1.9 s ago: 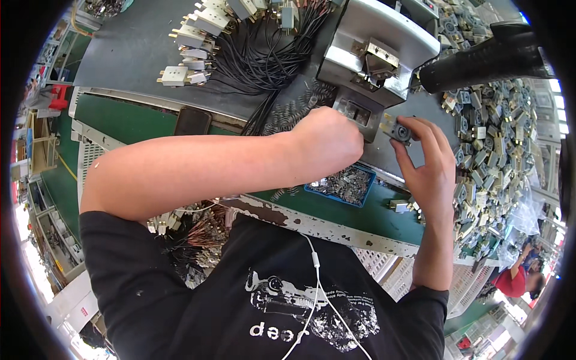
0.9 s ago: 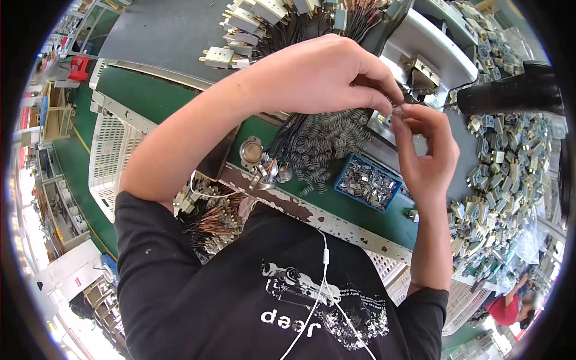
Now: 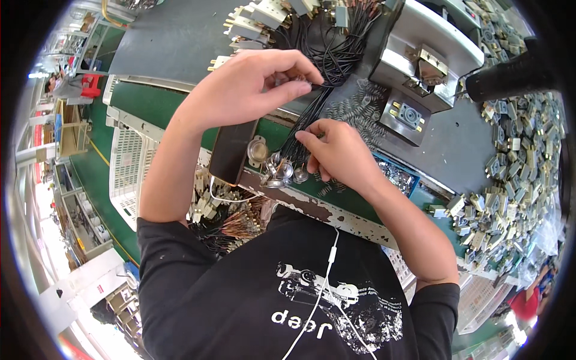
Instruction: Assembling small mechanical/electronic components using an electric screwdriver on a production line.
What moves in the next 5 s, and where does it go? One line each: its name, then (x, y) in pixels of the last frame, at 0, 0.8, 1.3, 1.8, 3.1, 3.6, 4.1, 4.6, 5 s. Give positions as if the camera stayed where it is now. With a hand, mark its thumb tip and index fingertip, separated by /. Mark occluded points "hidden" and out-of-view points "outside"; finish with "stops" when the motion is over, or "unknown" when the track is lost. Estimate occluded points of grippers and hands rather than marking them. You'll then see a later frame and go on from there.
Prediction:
round metal capsule with black lead: hidden (350, 198) (358, 191) (376, 188) (422, 173) (434, 161) (430, 143) (419, 138) (407, 148)
left hand: (305, 88)/(313, 79) (299, 143)/(324, 142) (302, 132)/(313, 127) (297, 118)/(306, 112) (400, 118)/(402, 111) (392, 143)/(391, 128) (394, 126)/(390, 118) (381, 135)/(385, 124) (386, 146)/(385, 126)
right hand: (300, 138)/(305, 144) (344, 162)/(342, 145) (344, 168)/(343, 137) (351, 191)/(346, 166) (405, 182)/(415, 149) (424, 173)/(435, 148) (438, 143)/(424, 125) (425, 137)/(413, 126) (403, 160)/(404, 133)

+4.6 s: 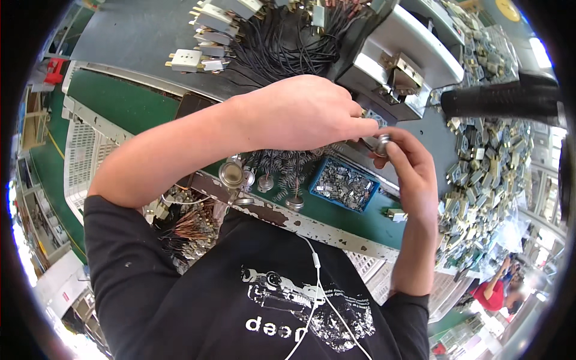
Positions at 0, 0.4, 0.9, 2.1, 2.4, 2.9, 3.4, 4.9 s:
black electric screwdriver: (502, 99) (502, 99) (502, 99) (503, 91) (502, 89) (490, 54) (492, 135) (481, 128)
round metal capsule with black lead: (383, 145) (370, 156) (387, 117) (373, 123) (373, 123) (372, 124) (374, 123) hidden
left hand: (342, 141)/(347, 130) (346, 152)/(347, 132) (371, 128)/(384, 110) (356, 129)/(373, 117) (358, 129)/(375, 118) (355, 129)/(377, 120) (360, 128)/(375, 116) unknown
right hand: (389, 145)/(376, 132) (364, 166)/(366, 139) (479, 151)/(494, 123) (511, 60)/(527, 63) (507, 47)/(526, 62) unknown

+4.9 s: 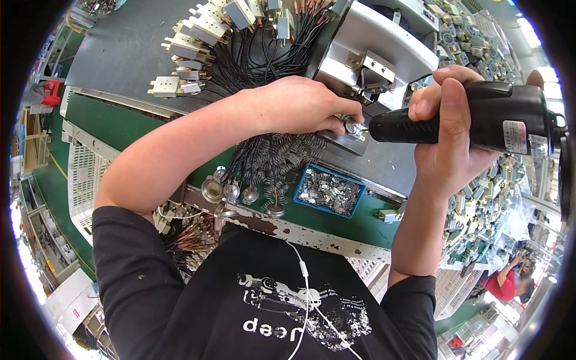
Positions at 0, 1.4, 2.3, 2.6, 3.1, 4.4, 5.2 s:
black electric screwdriver: (461, 120) (490, 145) (468, 47) (485, 105) (467, 101) (435, 77) (488, 117)
right hand: (447, 77)/(514, 66) (547, 132)/(527, 86) outside (482, 49)/(491, 42) (442, 58)/(518, 56) (383, 47)/(467, 6) (492, 81)/(519, 68)

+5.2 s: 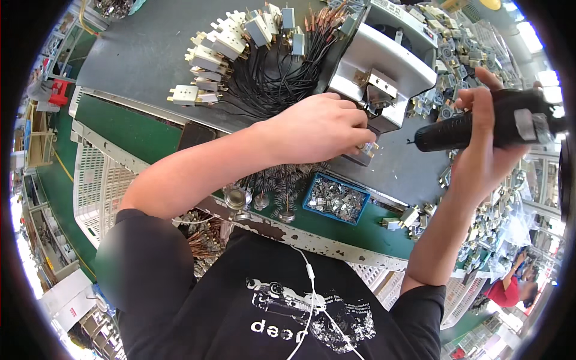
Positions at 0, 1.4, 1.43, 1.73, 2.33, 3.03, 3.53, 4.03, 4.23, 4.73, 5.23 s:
black electric screwdriver: (481, 124) (474, 94) stops
grey thermostat housing: (368, 148) (289, 32) stops
grey thermostat housing: hidden (436, 164) (435, 162) (426, 166) (357, 135) (360, 138) stops
round metal capsule with black lead: (286, 215) (286, 215) (286, 215) (286, 215) (286, 215) (321, 213) (343, 211) (381, 194) (389, 199) (395, 188) (375, 165)
left hand: (349, 154)/(361, 140) (301, 123)/(296, 123) (298, 122)/(293, 122) (298, 115)/(300, 110) (297, 101)/(301, 91) (313, 107)/(315, 95) (312, 101)/(314, 93) (353, 136)/(353, 131) (350, 137)/(353, 131) (348, 179)/(360, 167) (339, 159)/(338, 147)
right hand: (485, 91)/(511, 76) (435, 173)/(452, 145) (434, 173)/(453, 145) (421, 175)/(439, 149) (362, 150)/(366, 134) (307, 192)/(293, 165) (346, 210)/(340, 198) (361, 196)/(363, 174) (363, 203)/(371, 173) (382, 194)/(388, 168) (385, 164)/(369, 140)

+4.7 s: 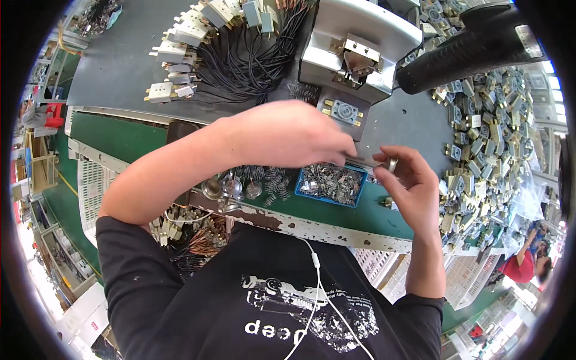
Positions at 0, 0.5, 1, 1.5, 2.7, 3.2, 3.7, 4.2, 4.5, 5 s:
black electric screwdriver: (464, 52) (464, 52) (464, 52) (464, 52) (464, 52) (469, 59) (469, 59) (458, 43) (458, 51) (446, 33)
round metal capsule with black lead: (392, 166) (366, 141) (362, 155) (354, 156) (355, 110) (346, 112) stops
left hand: (338, 159)/(349, 145) (323, 138)/(321, 126) (319, 149)/(317, 140) (299, 141)/(312, 136) (344, 127)/(359, 104) (336, 123)/(339, 105) stops
right hand: (380, 173)/(384, 144) (378, 139)/(359, 117) (368, 168)/(366, 129) (355, 161)/(347, 149) (443, 125)/(447, 92) (470, 21)/(478, 1) (496, 15)/outside unknown

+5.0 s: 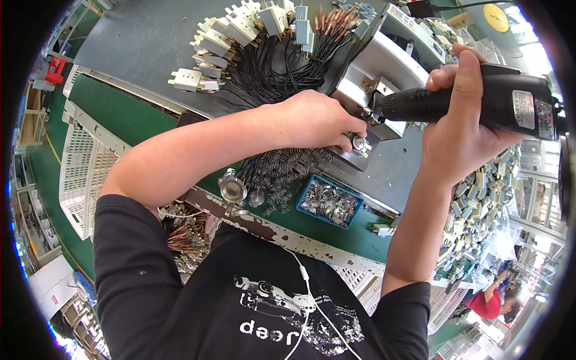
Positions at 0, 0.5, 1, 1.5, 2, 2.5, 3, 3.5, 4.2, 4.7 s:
black electric screwdriver: (468, 102) (465, 145) (455, 140) (450, 148) (455, 158) (477, 125) (472, 109) (472, 98) (458, 133) (451, 125)
left hand: (346, 150)/(355, 137) (346, 150)/(354, 134) (347, 149)/(356, 133) (346, 150)/(356, 135) (335, 183)/(339, 177) (328, 209)/(331, 205) (333, 209)/(337, 211) (341, 144)/(341, 137) (339, 147)/(342, 141) (338, 148)/(341, 143)
right hand: (464, 60)/(505, 58) (466, 109)/(515, 101) (447, 101)/(501, 91) (442, 109)/(501, 101) (495, 128)/(486, 106) (500, 90)/(498, 82) (463, 65)/(518, 60) (464, 56)/(515, 65) (451, 94)/(498, 86) (432, 86)/(507, 88)

